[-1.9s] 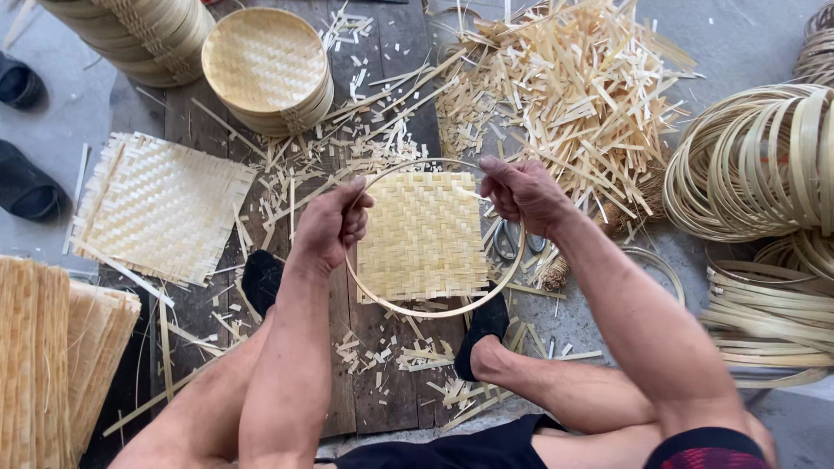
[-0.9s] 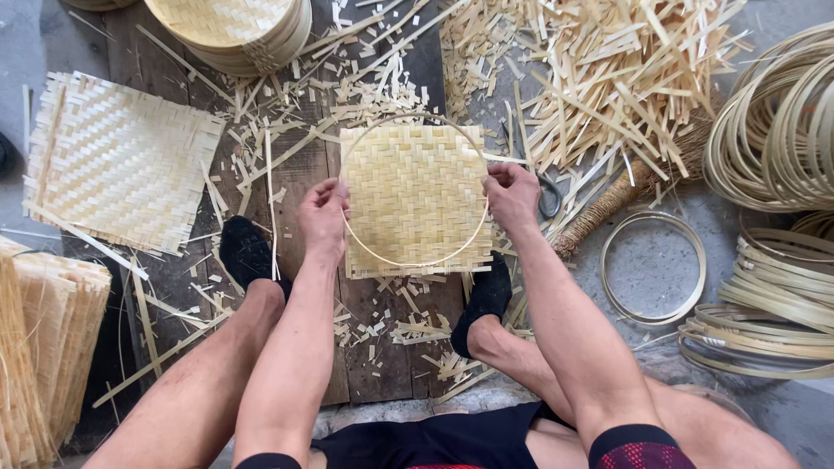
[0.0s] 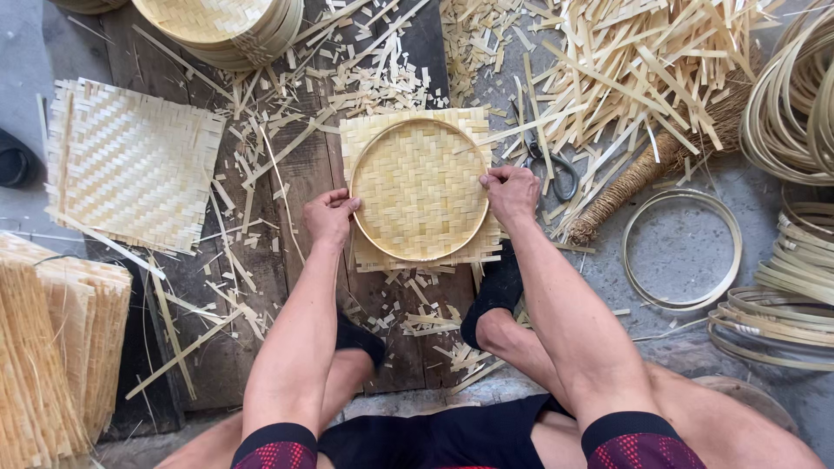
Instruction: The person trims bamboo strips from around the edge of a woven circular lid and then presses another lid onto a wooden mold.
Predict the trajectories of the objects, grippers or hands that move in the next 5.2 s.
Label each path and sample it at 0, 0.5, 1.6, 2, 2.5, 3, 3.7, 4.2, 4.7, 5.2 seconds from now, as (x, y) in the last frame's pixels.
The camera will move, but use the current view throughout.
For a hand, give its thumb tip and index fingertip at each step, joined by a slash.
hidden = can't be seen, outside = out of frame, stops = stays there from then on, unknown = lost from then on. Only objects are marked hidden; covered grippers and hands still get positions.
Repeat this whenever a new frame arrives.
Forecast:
thin bamboo hoop: (420, 189) (422, 189) (427, 180) (419, 183) (420, 185) (413, 192) (435, 178) hidden hidden hidden
woven bamboo lid piece: (420, 189) (420, 189) (434, 171) (419, 184) (420, 186) (413, 193) (438, 183) (403, 222) (397, 207) (401, 210)
round wooden mold with block handle: hidden hidden hidden hidden hidden hidden hidden (403, 225) (399, 207) (402, 210)
metal scissors: (542, 159) (542, 159) (542, 159) (542, 159) (542, 159) (542, 159) (542, 159) (542, 159) (527, 190) (493, 208)
left hand: (358, 202)/(348, 195) (360, 200)/(351, 195) (422, 110)/(422, 111) (412, 107)/(412, 109) (415, 103)/(413, 114) (376, 122)/(368, 159) (423, 166)/(368, 140) (413, 290)/(412, 275) (435, 231)/(395, 167) (437, 222)/(396, 168)
right hand: (483, 176)/(492, 170) (486, 175)/(495, 168) (393, 254)/(394, 208) (427, 109)/(431, 111) (463, 111)/(467, 145) (458, 119)/(459, 150) (692, 11)/outside (543, 209)/(554, 199) (524, 221)/(535, 209) (486, 227)/(514, 211)

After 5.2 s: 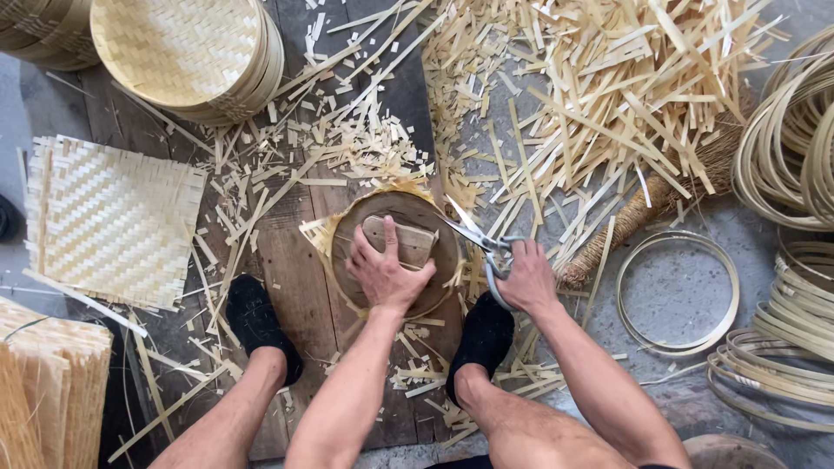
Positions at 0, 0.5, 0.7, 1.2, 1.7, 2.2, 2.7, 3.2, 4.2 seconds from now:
woven bamboo lid piece: (394, 253) (395, 258) (399, 261) (404, 264) (406, 263) (406, 271) (409, 270) (399, 265) (399, 255)
round wooden mold with block handle: (395, 253) (399, 258) (401, 261) (407, 264) (406, 262) (407, 269) (411, 270) (399, 266) (401, 255)
metal scissors: (489, 248) (478, 228) (485, 234) (483, 224) (487, 220) (487, 230) (477, 226) (502, 224) (482, 219)
left hand: (431, 263)/(387, 213) (435, 275)/(398, 222) (432, 286)/(408, 226) (424, 300)/(427, 234) (447, 276)/(381, 227) (430, 308)/(411, 233) (418, 319)/(431, 241) (365, 222)/(361, 211) (431, 287)/(394, 215)
right hand: (483, 266)/(512, 248) (478, 242)/(508, 226) (503, 234)/(515, 233) (496, 233)/(519, 222) (489, 241)/(520, 216) (499, 248)/(520, 228) (484, 238)/(505, 224) (502, 245)/(530, 238) (508, 222)/(516, 220)

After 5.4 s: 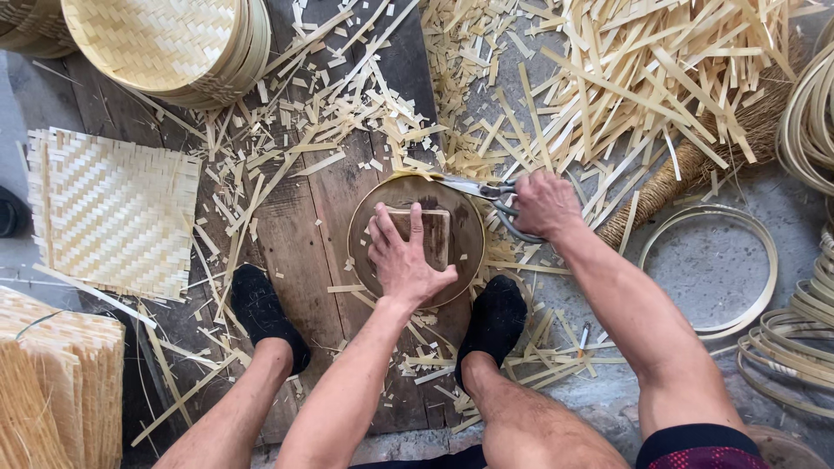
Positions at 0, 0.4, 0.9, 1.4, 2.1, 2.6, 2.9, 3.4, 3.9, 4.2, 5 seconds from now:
woven bamboo lid piece: (416, 240) (414, 242) (411, 242) (407, 241) (416, 244) (416, 244) (416, 241) (415, 247) (404, 230) (411, 219) (312, 238)
round wooden mold with block handle: (416, 240) (416, 242) (413, 243) (407, 241) (415, 246) (414, 245) (414, 239) (415, 247) (430, 238) (436, 232) (418, 233)
metal scissors: (495, 193) (495, 196) (507, 190) (517, 171) (554, 173) stops
left hand: (453, 270)/(413, 201) (437, 285)/(431, 207) (412, 296)/(446, 229) (426, 266)/(435, 205) (412, 172)/(399, 166) (358, 229)/(351, 224) (351, 249)/(355, 243) (391, 299)/(391, 290) (380, 280)/(373, 242) (379, 259)/(373, 227) (203, 216)/(229, 216)
right hand: (522, 201)/(531, 194) (519, 203)/(533, 201) (528, 198)/(538, 195) (523, 196)/(546, 199) (473, 220)/(475, 222) (477, 250)/(477, 253) (479, 265)/(472, 263) (462, 278)/(489, 254) (407, 277)/(471, 193) (415, 267)/(466, 191) (475, 221)/(439, 223)

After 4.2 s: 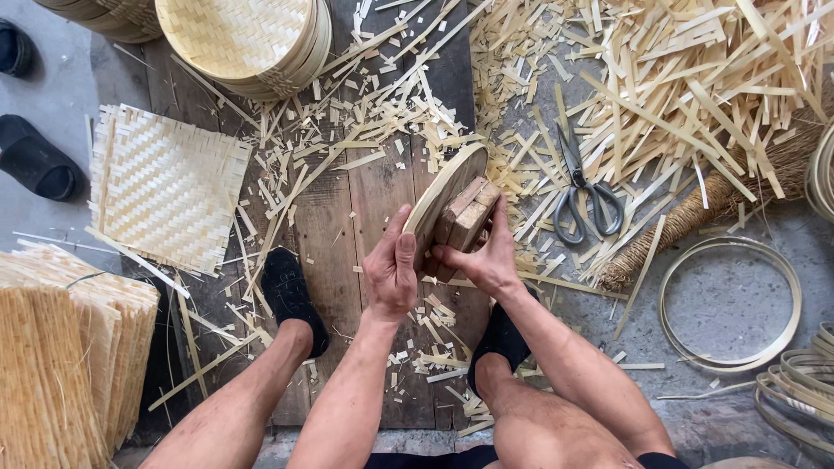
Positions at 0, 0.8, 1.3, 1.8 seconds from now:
woven bamboo lid piece: (438, 202) (340, 220) (426, 220) (436, 171)
round wooden mold with block handle: (460, 216) (441, 222) (503, 228) (473, 258)
left hand: (405, 236)/(401, 208) (245, 185)/(267, 189) (394, 151)/(388, 146) (431, 255)/(442, 234)
right hand: (435, 251)/(491, 186) (496, 218)/(462, 218) (516, 263)/(503, 268) (517, 272)/(509, 269)

